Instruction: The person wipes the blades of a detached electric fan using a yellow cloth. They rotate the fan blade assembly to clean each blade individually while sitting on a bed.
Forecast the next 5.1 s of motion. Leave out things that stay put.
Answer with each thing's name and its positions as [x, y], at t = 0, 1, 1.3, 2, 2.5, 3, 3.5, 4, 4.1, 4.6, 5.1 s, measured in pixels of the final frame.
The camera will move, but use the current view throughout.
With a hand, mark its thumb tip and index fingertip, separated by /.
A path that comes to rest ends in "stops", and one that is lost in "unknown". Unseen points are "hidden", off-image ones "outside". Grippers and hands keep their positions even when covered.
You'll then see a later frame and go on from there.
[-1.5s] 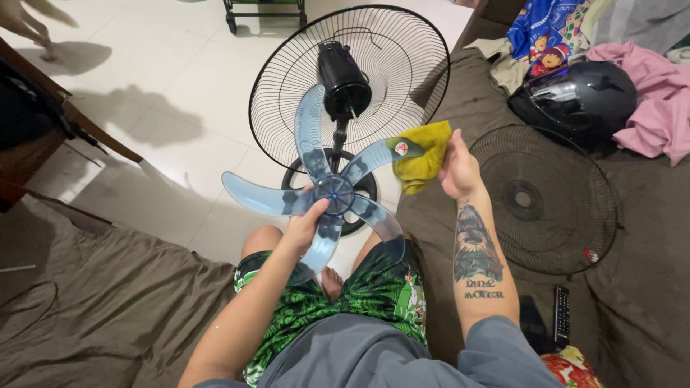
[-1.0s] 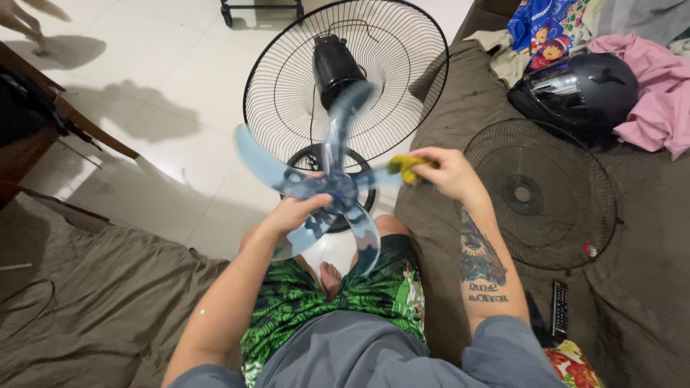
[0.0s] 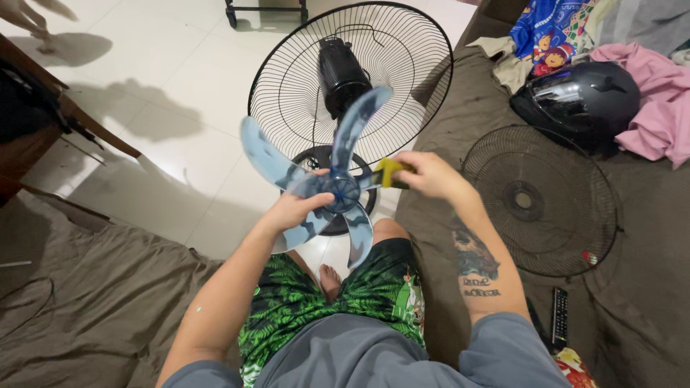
translucent blue fan blade assembly: [341, 191] [325, 178] [336, 188] [335, 173] [359, 191] [353, 194] [350, 192] [353, 201] [351, 200] [370, 203] [356, 201]
yellow cloth: [392, 172] [388, 176] [364, 180] [396, 173] [393, 161] [390, 153] [373, 166] [372, 134] [362, 147] [383, 125] [374, 134]
left hand: [329, 198]/[329, 174] [312, 183]/[317, 163] [324, 191]/[332, 173] [320, 176]/[319, 156] [350, 196]/[345, 177] [344, 201]/[340, 178] [356, 200]/[346, 172] [366, 211]/[356, 187] [364, 209]/[353, 185] [378, 212]/[369, 191] [359, 215]/[353, 187]
right hand: [398, 176]/[391, 166] [409, 173]/[401, 159] [363, 185]/[356, 173] [411, 169]/[407, 157] [395, 173]/[399, 159] [393, 182]/[390, 162] [356, 186]/[363, 166] [357, 153]/[380, 125] [349, 162]/[377, 130] [384, 118]/[414, 98] [366, 164]/[347, 145]

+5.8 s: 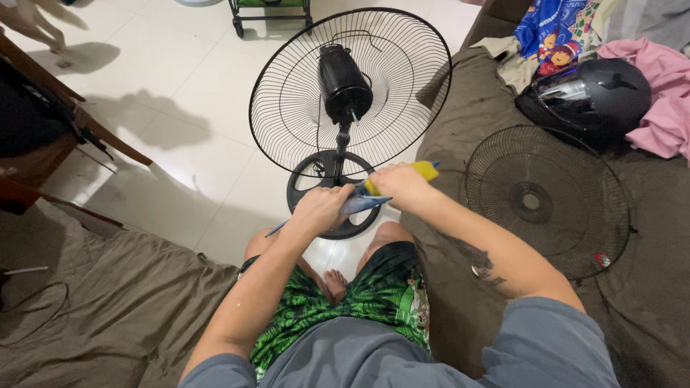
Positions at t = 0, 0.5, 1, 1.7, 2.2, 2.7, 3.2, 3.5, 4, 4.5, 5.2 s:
translucent blue fan blade assembly: [350, 202] [359, 204] [368, 190] [364, 193] [366, 210] [370, 207] [371, 198] [370, 198] [374, 211] [382, 217] [376, 214]
yellow cloth: [410, 174] [443, 180] [399, 159] [372, 179] [373, 207] [386, 201] [378, 193] [375, 185] [384, 209] [339, 151] [360, 180]
left hand: [347, 209]/[348, 188] [354, 221]/[356, 194] [364, 196]/[367, 183] [357, 191]/[365, 193] [362, 207]/[366, 202] [394, 182]/[399, 160] [576, 352]/[688, 356] [489, 269]/[540, 223] [376, 224]/[383, 188] [329, 171]/[327, 153] [364, 213]/[349, 197]
right hand: [381, 189]/[378, 182] [438, 177]/[428, 168] [396, 177]/[404, 144] [402, 182]/[403, 163] [388, 209]/[389, 208] [391, 208]/[393, 201] [388, 203]/[387, 199] [390, 200]/[390, 193] [402, 189]/[401, 188] [394, 201]/[405, 195] [395, 209]/[401, 212]

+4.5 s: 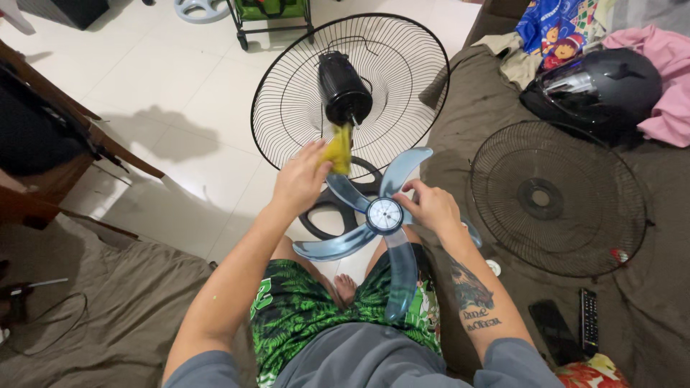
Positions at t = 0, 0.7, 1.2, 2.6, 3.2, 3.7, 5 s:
translucent blue fan blade assembly: [384, 214] [378, 211] [364, 186] [353, 210] [342, 205] [347, 205] [356, 188]
yellow cloth: [339, 150] [361, 178] [369, 148] [402, 177] [424, 169] [447, 160] [388, 169]
left hand: [330, 170]/[327, 153] [366, 210]/[351, 195] [366, 211]/[330, 181] [362, 235]/[338, 166] [356, 224]/[316, 163] [364, 225]/[319, 164] [374, 205]/[324, 148]
right hand: [395, 197]/[407, 192] [397, 206]/[404, 209] [384, 208]/[384, 197] [398, 177]/[411, 171] [448, 159]/[430, 149] [461, 145]/[458, 140] [389, 157]/[390, 148]

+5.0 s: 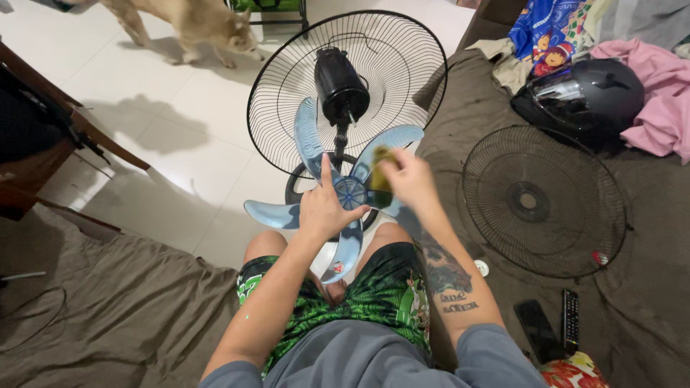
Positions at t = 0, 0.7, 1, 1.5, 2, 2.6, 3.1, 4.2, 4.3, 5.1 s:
translucent blue fan blade assembly: [349, 194] [350, 210] [351, 213] [350, 217] [347, 219] [345, 222] [339, 221] [349, 224] stops
yellow cloth: [382, 176] [384, 183] [380, 186] [399, 174] [375, 193] [381, 194] [372, 198] [366, 213] [369, 217] [366, 220]
left hand: [367, 212]/[318, 154] [358, 231]/[341, 159] [356, 238]/[345, 166] [355, 241]/[346, 170] [358, 242]/[337, 172] [354, 245]/[336, 174] [347, 245]/[328, 173] [353, 248]/[348, 170] [353, 248]/[349, 172] [349, 253]/[348, 174]
right hand: [383, 164]/[383, 155] [376, 201]/[368, 183] [382, 188]/[382, 167] [395, 176]/[403, 158] [386, 180]/[380, 158] [392, 193]/[384, 169] [394, 205]/[375, 186] [369, 221]/[362, 201] [367, 217]/[363, 202] [366, 218]/[361, 210]

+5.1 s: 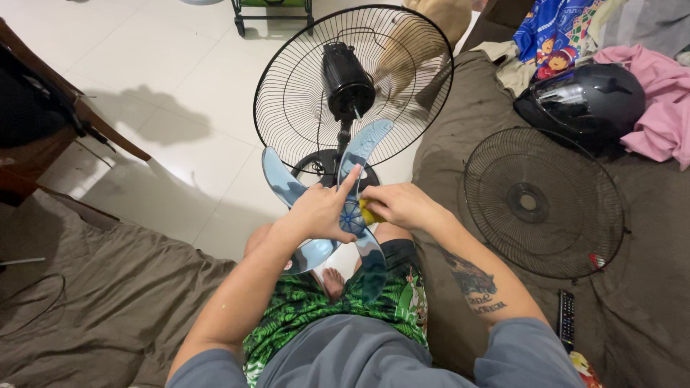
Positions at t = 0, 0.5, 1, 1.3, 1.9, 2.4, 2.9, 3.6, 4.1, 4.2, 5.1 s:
translucent blue fan blade assembly: [351, 217] [354, 219] [336, 204] [335, 191] [364, 189] [367, 196] [378, 209] [343, 222] [349, 174] [346, 180] [337, 187]
yellow cloth: [370, 210] [377, 211] [419, 191] [449, 161] [379, 167] [409, 135] [401, 137] [374, 179] [412, 175] [410, 178] [352, 185]
left hand: [352, 243]/[355, 163] [353, 244]/[357, 167] [342, 230]/[325, 152] [349, 214]/[308, 144] [380, 209]/[335, 144] [381, 224]/[355, 148] [383, 236]/[382, 160] [329, 246]/[372, 203] [335, 195]/[306, 170] [339, 200]/[312, 184] [338, 203]/[318, 196]
right hand: [370, 209]/[366, 200] [378, 212]/[373, 203] [417, 184]/[413, 180] [466, 154]/[463, 141] [374, 176]/[382, 168] [433, 126]/[431, 116] [410, 127]/[412, 116] [378, 190]/[373, 178] [408, 177]/[405, 164] [405, 181]/[402, 168] [357, 191]/[358, 172]

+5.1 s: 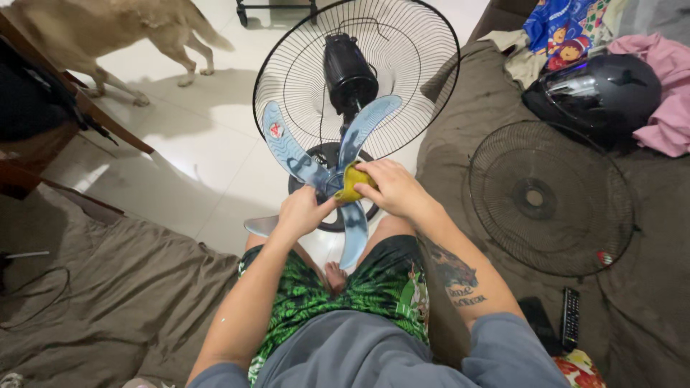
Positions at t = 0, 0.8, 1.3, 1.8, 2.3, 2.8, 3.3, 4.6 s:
translucent blue fan blade assembly: [340, 185] [343, 201] [339, 199] [329, 182] [347, 167] [347, 174] [338, 178] [368, 200]
yellow cloth: [355, 183] [370, 203] [371, 200] [418, 182] [370, 148] [368, 156] [400, 154] [391, 185]
left hand: [341, 201]/[320, 194] [342, 218]/[320, 207] [339, 212]/[324, 202] [329, 193]/[319, 191] [351, 179]/[337, 190] [356, 188]/[330, 188] [342, 189]/[339, 192] [366, 211]/[367, 207]
right hand: [360, 189]/[361, 170] [367, 198]/[365, 192] [371, 198]/[369, 190] [418, 174]/[419, 167] [376, 163]/[377, 145] [381, 164]/[373, 152] [408, 158]/[409, 146] [399, 169]/[389, 170]

